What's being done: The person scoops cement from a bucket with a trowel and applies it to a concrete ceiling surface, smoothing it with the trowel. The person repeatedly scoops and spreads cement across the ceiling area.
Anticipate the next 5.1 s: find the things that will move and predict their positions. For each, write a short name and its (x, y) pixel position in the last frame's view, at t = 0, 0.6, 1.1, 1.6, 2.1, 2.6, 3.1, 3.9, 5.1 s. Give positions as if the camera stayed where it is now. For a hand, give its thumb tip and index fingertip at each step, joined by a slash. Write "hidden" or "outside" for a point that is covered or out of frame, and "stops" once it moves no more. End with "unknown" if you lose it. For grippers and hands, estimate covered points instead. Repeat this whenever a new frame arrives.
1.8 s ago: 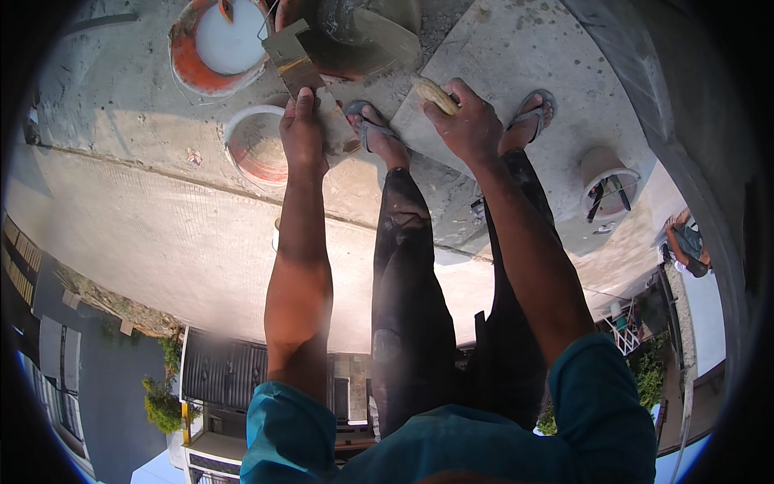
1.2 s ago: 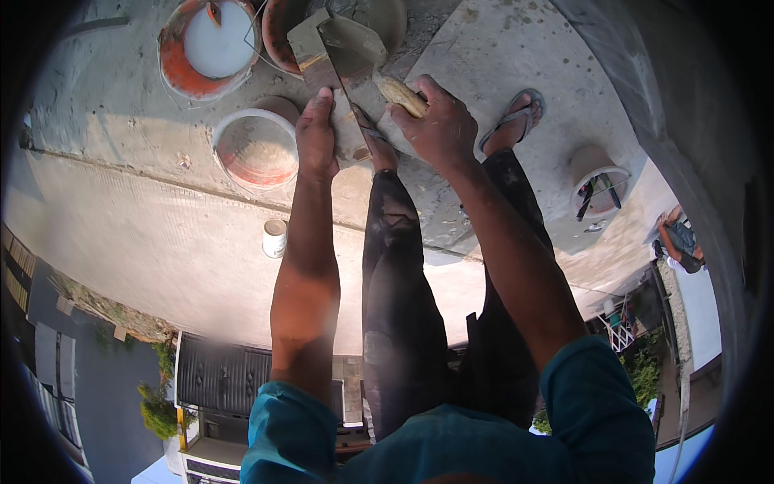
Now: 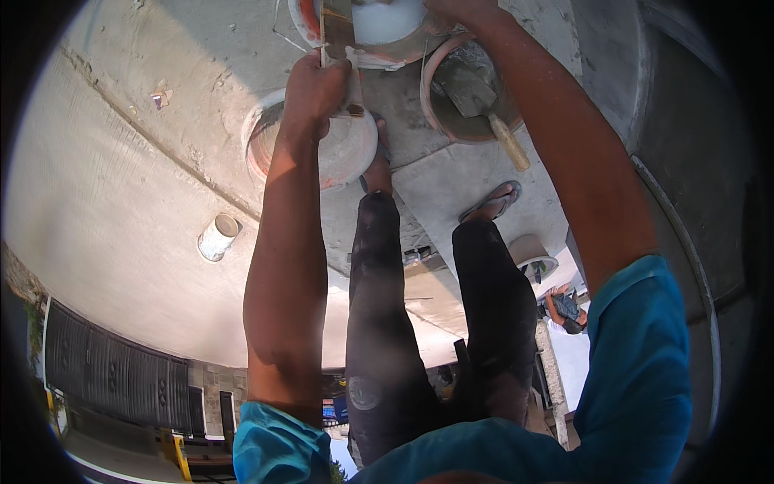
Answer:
orange-handled paintbrush: outside outside hidden hidden hidden (411, 7) hidden hidden (443, 2)
left hand: (343, 65)/(343, 61) (343, 46)/(334, 48) (338, 50)/(335, 50) (323, 68)/(321, 60) (322, 74)/(327, 59) (309, 77)/(328, 54) (318, 82)/(323, 60) (305, 90)/(321, 62) (323, 82)/(322, 65)

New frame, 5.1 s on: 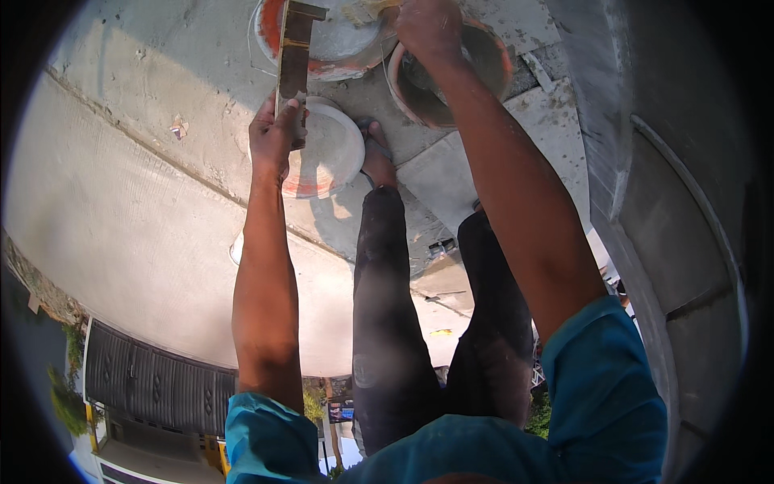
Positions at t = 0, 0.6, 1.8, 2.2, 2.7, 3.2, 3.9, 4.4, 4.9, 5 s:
notched wooden board: (294, 70) (272, 69) (509, 228) (652, 266) (696, 376) hidden hidden hidden hidden hidden
orange-handled paintbrush: (374, 10) (372, 12) (403, 34) (403, 34) (403, 34) hidden hidden hidden hidden hidden
left hand: (297, 103)/(296, 89) (276, 102)/(276, 86) (522, 261)/(510, 243) (546, 326)/(541, 310) unknown
right hand: outside outside (534, 263)/(540, 239) (648, 294)/(657, 279) (685, 380)/(688, 365) (685, 422)/(692, 406) unknown

